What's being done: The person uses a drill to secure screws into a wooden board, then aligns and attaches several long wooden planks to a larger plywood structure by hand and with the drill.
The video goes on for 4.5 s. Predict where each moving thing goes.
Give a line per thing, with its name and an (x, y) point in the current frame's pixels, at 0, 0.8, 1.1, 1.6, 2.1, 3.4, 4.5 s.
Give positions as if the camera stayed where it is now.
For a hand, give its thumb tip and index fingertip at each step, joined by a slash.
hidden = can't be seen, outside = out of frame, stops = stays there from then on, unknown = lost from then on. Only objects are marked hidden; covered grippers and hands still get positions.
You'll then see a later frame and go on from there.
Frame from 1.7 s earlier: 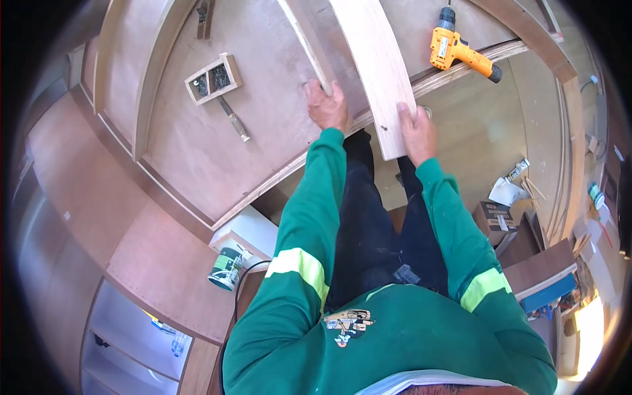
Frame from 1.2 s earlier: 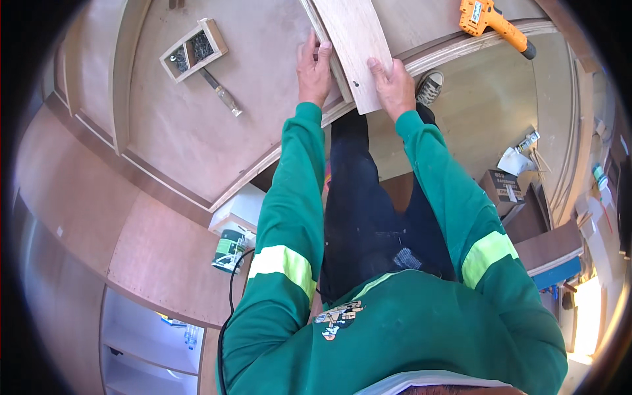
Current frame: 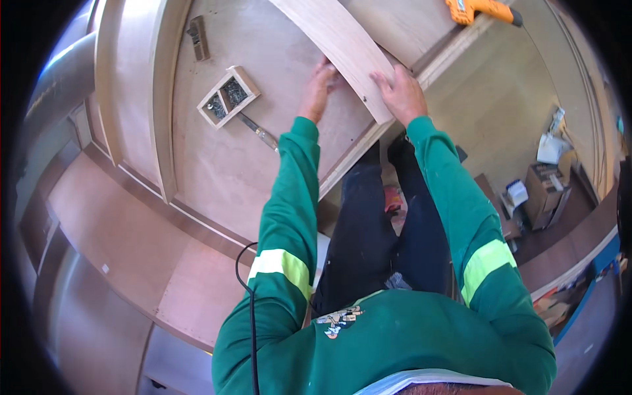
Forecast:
wide wooden plank with a screw: (341, 44) (386, 70) (391, 71) (397, 65) (400, 64) (412, 68) hidden
left hand: (330, 64)/(323, 54) (359, 67)/(354, 58) (363, 80)/(360, 72) (383, 104)/(400, 97) (387, 110)/(399, 101) (354, 70)/(342, 59) (310, 15)/(316, 13)
right hand: (374, 74)/(395, 79) (391, 81)/(388, 67) (396, 74)/(393, 64) (400, 72)/(396, 62) (402, 68)/(398, 61) (409, 67)/(406, 58) (387, 105)/(385, 108)

